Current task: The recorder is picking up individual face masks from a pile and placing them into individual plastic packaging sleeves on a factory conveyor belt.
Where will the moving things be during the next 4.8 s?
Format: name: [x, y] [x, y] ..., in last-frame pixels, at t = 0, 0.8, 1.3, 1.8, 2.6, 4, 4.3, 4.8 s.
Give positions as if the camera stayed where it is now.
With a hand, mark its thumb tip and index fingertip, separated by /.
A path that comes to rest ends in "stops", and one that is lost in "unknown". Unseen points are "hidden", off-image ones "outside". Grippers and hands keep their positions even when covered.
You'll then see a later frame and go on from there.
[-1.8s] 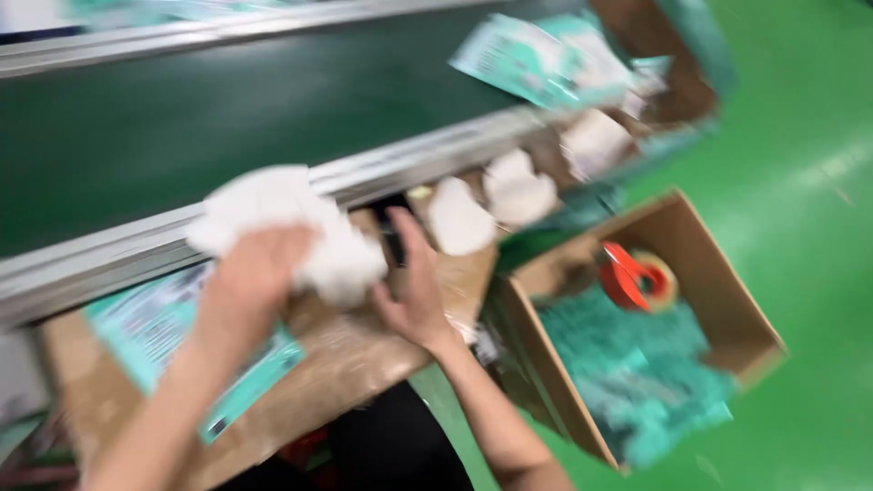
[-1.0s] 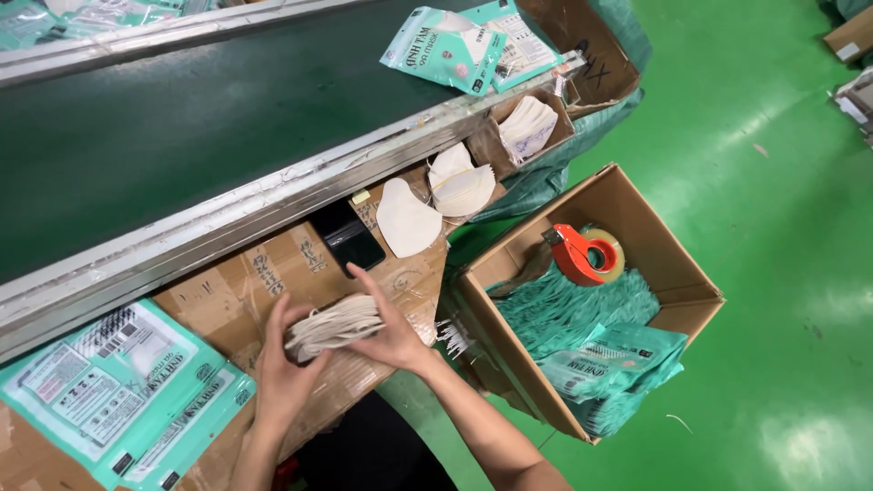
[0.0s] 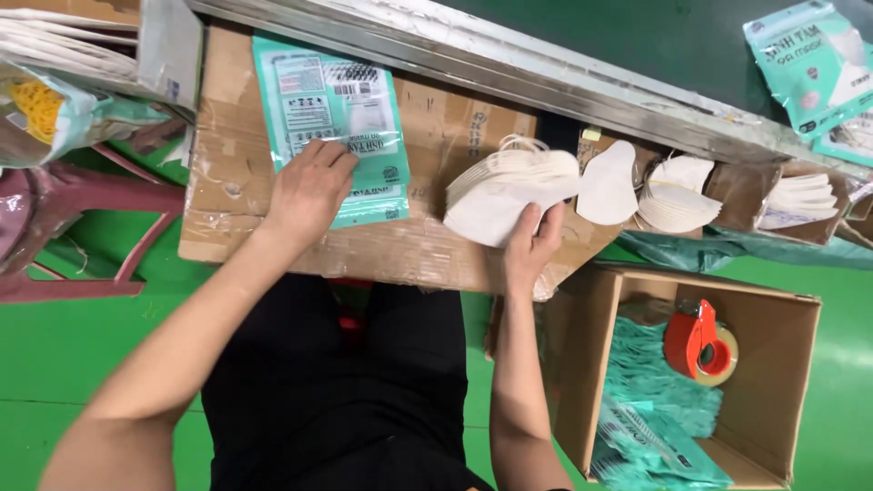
stack of white face masks: [507, 194] [418, 163] [428, 184] [426, 166] [451, 270] hidden hidden hidden
stack of white face masks: hidden hidden hidden hidden hidden outside outside [533, 153]
teal plastic mask sleeve: [331, 120] [378, 85] [361, 103] [431, 166] [463, 260] [801, 0] outside outside
left hand: [351, 177]/[355, 161] [387, 194]/[394, 184] [402, 184]/[389, 164] [447, 258]/[451, 234] [414, 214]/[415, 199] outside outside [469, 144]/[520, 103]
right hand: [528, 204]/[533, 187] [434, 160]/[448, 149] [449, 199]/[451, 182] [463, 223]/[465, 212] [499, 214]/[502, 216] [689, 89]/[753, 74] [525, 183]/[550, 153] [547, 187]/[606, 152]

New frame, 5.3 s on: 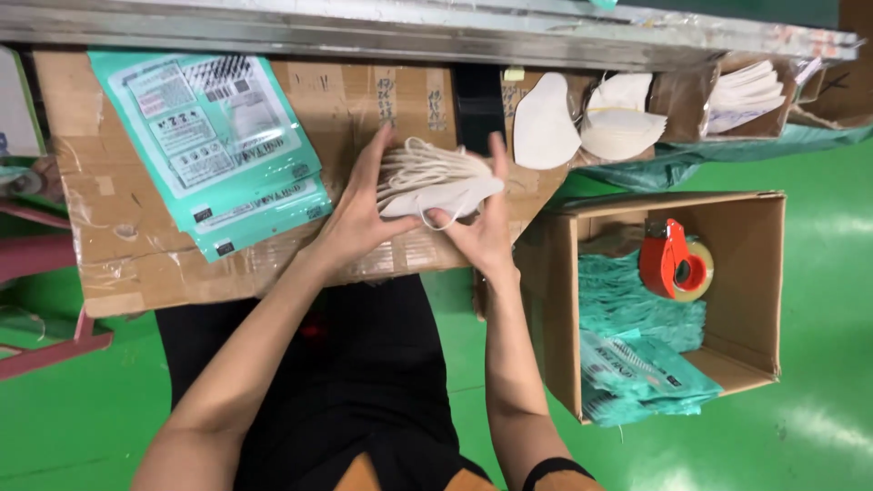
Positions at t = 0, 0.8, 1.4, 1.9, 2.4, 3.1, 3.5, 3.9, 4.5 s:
stack of white face masks: [436, 184] [435, 182] [283, 198] [320, 178] [313, 165] [379, 76] hidden hidden hidden
teal plastic mask sleeve: [205, 134] [205, 134] [176, 125] [236, 114] [147, 78] [343, 85] [358, 238] [379, 262] [369, 239]
left hand: [427, 231]/[390, 128] [411, 207]/[388, 144] [257, 184]/[252, 165] [275, 220]/[274, 210] [275, 178]/[264, 158] [385, 247]/[389, 242] [332, 261]/[328, 233] [292, 243]/[294, 232] [328, 236]/[322, 222]
right hand: [422, 216]/[484, 142] [446, 202]/[462, 166] [315, 177]/[320, 154] [328, 170]/[337, 149] [352, 200]/[345, 175] [397, 174]/[390, 173] [389, 239]/[403, 218] [459, 194]/[460, 192] [378, 222]/[386, 216]

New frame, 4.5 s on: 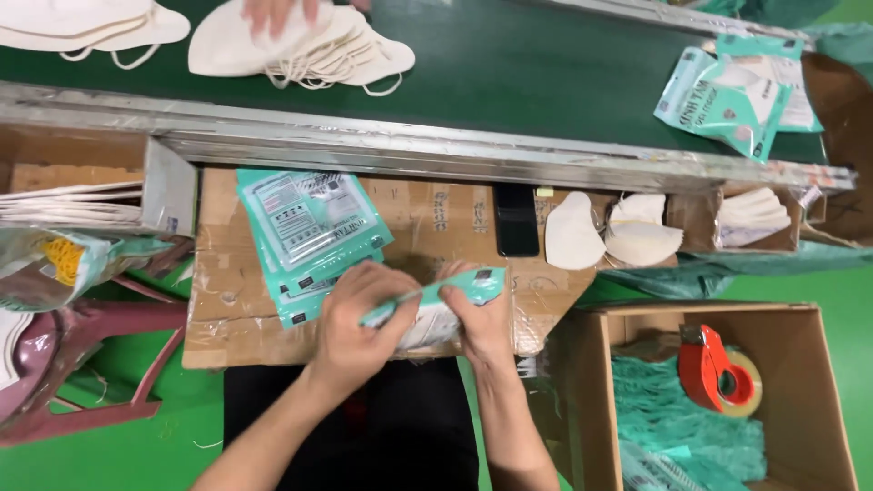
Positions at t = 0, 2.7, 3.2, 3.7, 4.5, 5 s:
stack of white face masks: hidden hidden hidden [342, 84] [424, 76] [539, 250]
teal plastic mask sleeve: [434, 308] [702, 103] stops
right hand: [444, 291]/[450, 288] [413, 322]/[411, 321] [409, 309]/[406, 309] [447, 285]/[444, 284] [534, 244]/[557, 223] [524, 286]/[558, 236]

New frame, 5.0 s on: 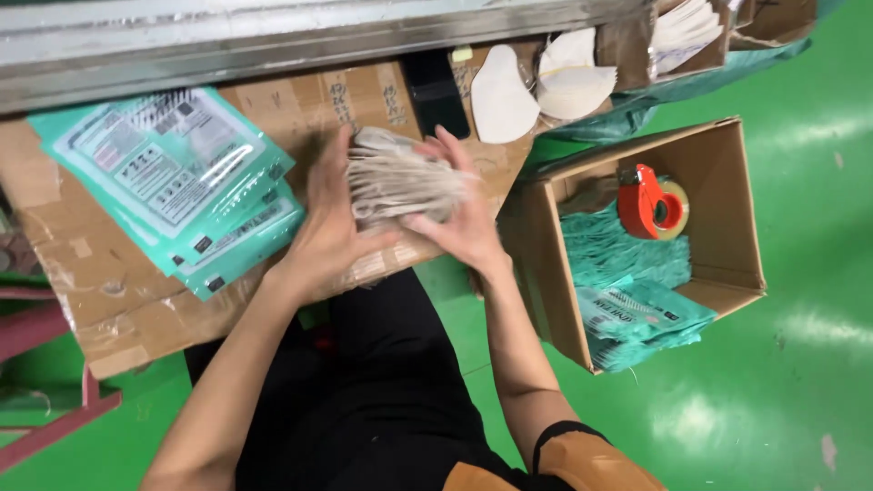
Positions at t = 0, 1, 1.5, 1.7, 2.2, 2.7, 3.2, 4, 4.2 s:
stack of white face masks: [402, 180] [384, 192] [242, 204] [221, 212] [224, 233] [163, 198] hidden hidden hidden
teal plastic mask sleeve: [161, 161] [161, 161] [105, 146] [92, 165] [207, 71] outside [216, 257] [234, 332] [252, 316]
left hand: [401, 242]/[346, 132] [381, 216]/[341, 155] [197, 192]/[197, 179] [189, 188]/[187, 184] [205, 251]/[171, 239] [177, 218]/[165, 204] [241, 316]/[199, 265] [198, 302]/[192, 300] [235, 287]/[226, 279]
right hand: [406, 212]/[436, 141] [426, 193]/[426, 162] [308, 156]/[303, 134] [270, 163]/[269, 139] [295, 173]/[302, 150] [280, 213]/[273, 193] [331, 233]/[332, 225] [331, 234]/[342, 232] [334, 235]/[340, 215]

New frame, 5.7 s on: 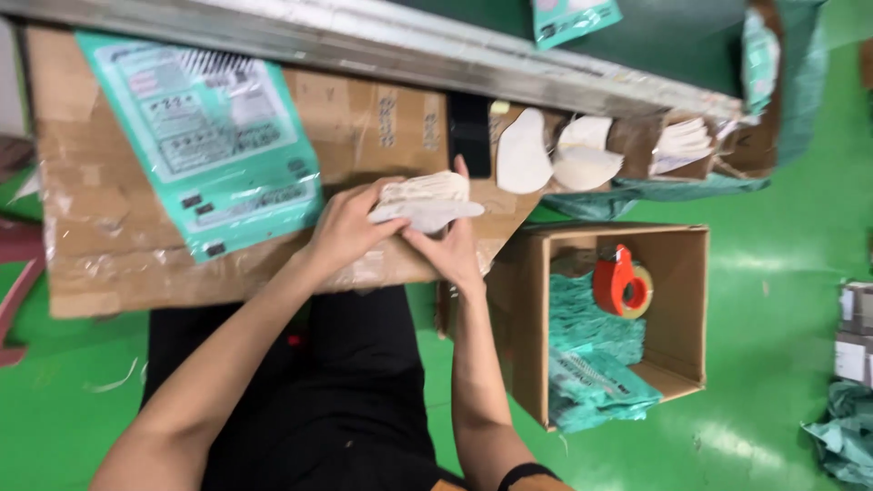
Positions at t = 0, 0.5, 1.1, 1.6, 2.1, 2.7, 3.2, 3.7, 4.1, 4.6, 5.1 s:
stack of white face masks: [426, 202] [423, 208] [405, 179] [299, 199] [313, 208] [348, 114] hidden hidden hidden hidden hidden
teal plastic mask sleeve: [202, 123] [202, 123] [212, 117] [182, 132] [252, 105] [312, 117] [322, 213] [395, 246] [369, 253] [520, 35] [418, 5]
left hand: [404, 229]/[402, 169] [410, 245]/[386, 151] [261, 177]/[258, 166] [243, 172]/[243, 165] [239, 182]/[204, 152] [342, 218]/[338, 197] [358, 217]/[357, 180] [326, 207]/[320, 208] [333, 216]/[331, 207] [226, 213]/[150, 166] [197, 180]/[133, 145]
right hand: [404, 232]/[464, 158] [404, 230]/[457, 164] [438, 173]/[426, 162] [320, 175]/[318, 165] [337, 183]/[348, 149] [364, 194]/[355, 187] [390, 223]/[397, 199] [472, 191]/[472, 191] [430, 202]/[427, 202] [524, 62]/[550, 56] [295, 133]/[300, 100]

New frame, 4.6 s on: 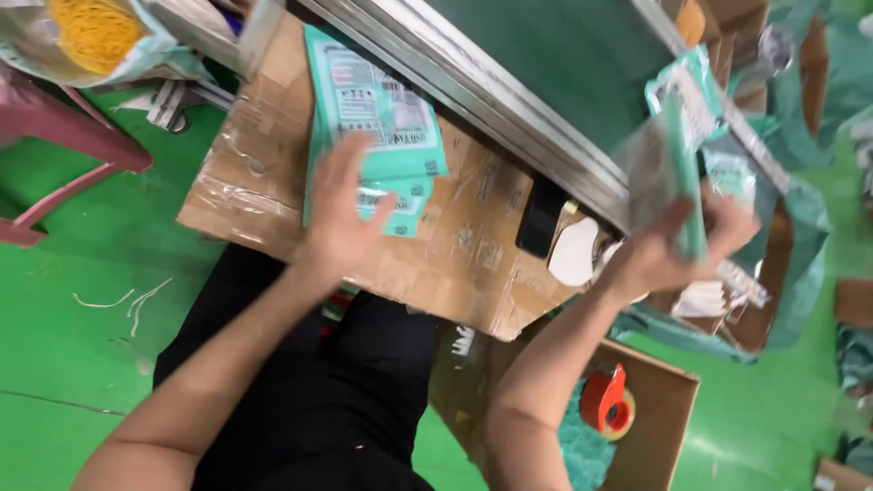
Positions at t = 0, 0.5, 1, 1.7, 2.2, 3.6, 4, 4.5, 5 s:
teal plastic mask sleeve: [666, 177] [606, 127] stops
stack of teal plastic sleeves: [371, 130] [391, 136] [384, 141] [403, 246] [372, 344] [340, 133] [370, 132] [378, 142] [378, 142]
left hand: [396, 197]/[376, 140] [363, 161]/[339, 115] [351, 117]/[337, 94] [330, 218]/[348, 205] [302, 332]/[331, 307] [307, 102]/[310, 88] [336, 108]/[303, 51] [439, 65]/outside [503, 25]/[515, 16]
right hand: [676, 198]/[694, 202] [445, 162]/[457, 141] [424, 165]/[445, 138] [486, 195]/[480, 198] [481, 28]/[483, 46] [428, 202]/[427, 187] [407, 174]/[435, 153] [441, 160]/[439, 143] [494, 208]/[527, 192]

